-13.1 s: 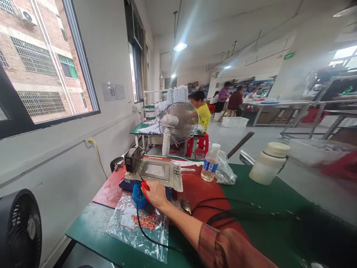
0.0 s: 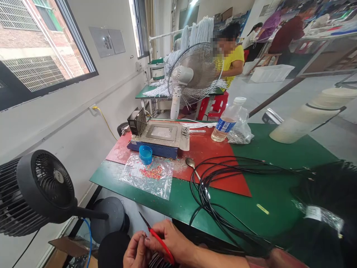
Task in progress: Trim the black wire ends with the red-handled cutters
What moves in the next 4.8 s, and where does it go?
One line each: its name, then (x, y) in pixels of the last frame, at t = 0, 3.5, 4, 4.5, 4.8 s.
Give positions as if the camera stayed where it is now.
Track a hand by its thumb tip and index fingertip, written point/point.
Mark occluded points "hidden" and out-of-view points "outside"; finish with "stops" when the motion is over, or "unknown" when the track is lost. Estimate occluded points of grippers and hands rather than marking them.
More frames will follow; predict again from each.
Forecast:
red-handled cutters: (158, 238) (161, 127) (163, 122) stops
black wire: (145, 241) (169, 162) (172, 155) stops
right hand: (144, 244)/(157, 251) (155, 128)/(158, 133) (159, 123)/(162, 125) (156, 123)/(162, 127) (156, 123)/(162, 127)

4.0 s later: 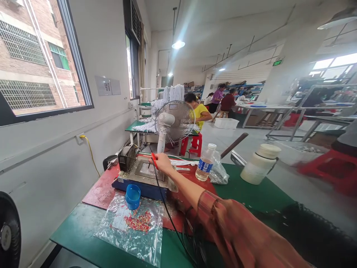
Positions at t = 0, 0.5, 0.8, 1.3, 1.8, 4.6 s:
red-handled cutters: (154, 159) (153, 161) (153, 161) (153, 161) (153, 161) outside
right hand: (150, 160)/(153, 163) (147, 160)/(152, 164) (147, 160)/(152, 164) (147, 161)/(152, 164) (148, 161)/(152, 165) outside

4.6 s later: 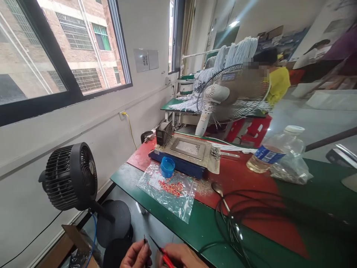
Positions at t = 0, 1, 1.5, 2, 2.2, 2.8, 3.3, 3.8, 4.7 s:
red-handled cutters: (164, 255) (164, 260) (170, 265) (166, 266) outside (165, 267) (168, 264) stops

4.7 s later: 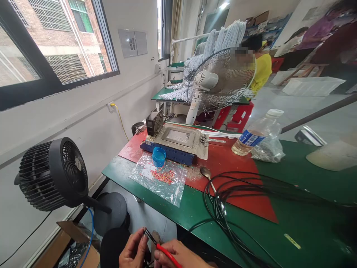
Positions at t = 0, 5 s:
red-handled cutters: (161, 249) outside
right hand: (153, 251)/outside outside

